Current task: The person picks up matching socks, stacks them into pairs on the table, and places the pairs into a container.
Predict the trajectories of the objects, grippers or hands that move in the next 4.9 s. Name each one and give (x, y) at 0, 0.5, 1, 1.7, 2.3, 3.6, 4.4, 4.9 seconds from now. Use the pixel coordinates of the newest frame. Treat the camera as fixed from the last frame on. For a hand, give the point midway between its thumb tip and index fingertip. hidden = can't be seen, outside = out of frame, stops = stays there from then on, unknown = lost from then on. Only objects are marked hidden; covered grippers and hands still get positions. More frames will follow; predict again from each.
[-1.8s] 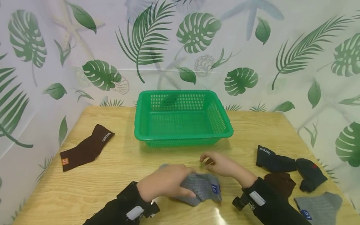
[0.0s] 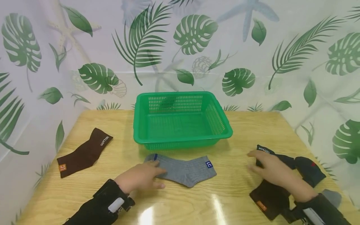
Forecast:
gray sock with blue logo: (183, 171) (183, 171) (183, 171) (183, 171) (183, 171) (183, 178) (183, 181) (182, 182)
gray sock with blue logo: (331, 199) (314, 189) (302, 182) (180, 173) (179, 174) (182, 169) (181, 168) (180, 166)
left hand: (173, 173) (168, 172) (169, 171) (161, 166) (160, 186) (161, 152) (162, 149) (176, 167)

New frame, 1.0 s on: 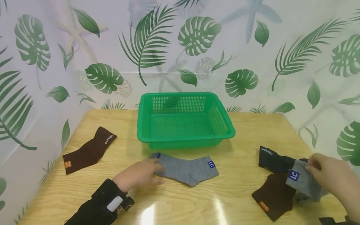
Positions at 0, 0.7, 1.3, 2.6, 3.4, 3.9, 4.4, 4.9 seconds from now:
gray sock with blue logo: (186, 169) (186, 169) (186, 169) (185, 177) (186, 181) (185, 181) (184, 180) hidden
gray sock with blue logo: (305, 181) (183, 170) (182, 171) (185, 168) (184, 167) (183, 165) stops
left hand: (172, 170) (164, 165) (163, 185) (164, 151) (165, 148) (179, 166) (180, 162) (182, 167)
right hand: (302, 164) (216, 158) (213, 171) (211, 154) (211, 155) (197, 172) (196, 175) (191, 174)

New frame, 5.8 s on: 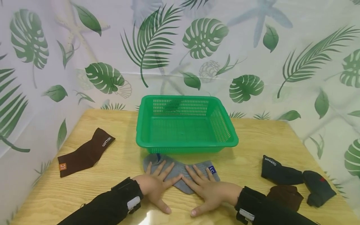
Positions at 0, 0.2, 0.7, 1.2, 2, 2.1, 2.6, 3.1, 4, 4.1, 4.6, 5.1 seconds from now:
gray sock with blue logo: hidden hidden hidden hidden hidden hidden (183, 185) (184, 182) (186, 127) hidden hidden hidden
gray sock with blue logo: (180, 174) (180, 174) (180, 174) (180, 174) (183, 175) (183, 175) (186, 174) (188, 170) (189, 117) (191, 114) (184, 124) (185, 129)
left hand: (183, 186) (182, 186) (181, 189) (184, 187) (157, 160) (156, 161) (158, 159) (158, 153) (160, 107) (163, 105) (172, 114) (171, 120)
right hand: (190, 187) (192, 191) (196, 195) (196, 192) (215, 168) (215, 167) (215, 158) (220, 150) (223, 104) (221, 101) (207, 109) (209, 118)

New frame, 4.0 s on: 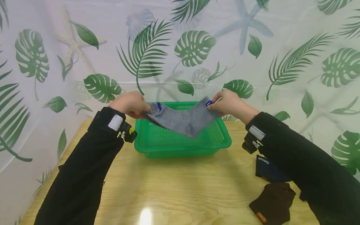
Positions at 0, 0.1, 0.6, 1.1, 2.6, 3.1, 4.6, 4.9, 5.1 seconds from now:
gray sock with blue logo: (183, 120) (184, 117) (179, 128) (180, 133) (181, 136) (181, 140) (187, 155) stops
left hand: (155, 112) (158, 110) (167, 119) (167, 125) (174, 140) (174, 145) (190, 147) (187, 157) (185, 157)
right hand: (214, 107) (212, 105) (200, 113) (203, 121) (195, 142) (196, 147) (195, 150) (196, 157) (198, 157)

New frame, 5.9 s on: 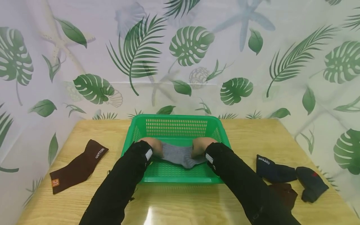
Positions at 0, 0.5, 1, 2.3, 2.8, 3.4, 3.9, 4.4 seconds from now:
gray sock with blue logo: (179, 155) (179, 163) (178, 142) stops
brown sock with orange logo: (80, 167) (80, 167) (80, 167) hidden hidden (180, 187) (182, 192) (184, 194)
green plastic basket: (177, 149) (177, 149) (177, 172) (178, 137) stops
left hand: (169, 150) (171, 158) (154, 204) unknown
right hand: (199, 151) (194, 158) (211, 208) (211, 161) (193, 184) (200, 190) (205, 199) (204, 199)

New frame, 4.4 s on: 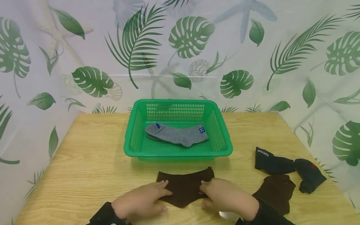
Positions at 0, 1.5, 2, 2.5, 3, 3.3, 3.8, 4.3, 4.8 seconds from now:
brown sock with orange logo: (184, 186) (187, 199) (188, 186) (180, 186) stops
brown sock with orange logo: (276, 193) (276, 193) (276, 193) (276, 193) (276, 193) (276, 193) (269, 190) (265, 188) (228, 184)
left hand: (178, 188) (189, 190) (163, 179) (157, 167) (175, 194) (175, 193) (172, 186) (171, 184) (183, 173)
right hand: (204, 190) (186, 177) (217, 165) (209, 173) (190, 200) (192, 200) unknown

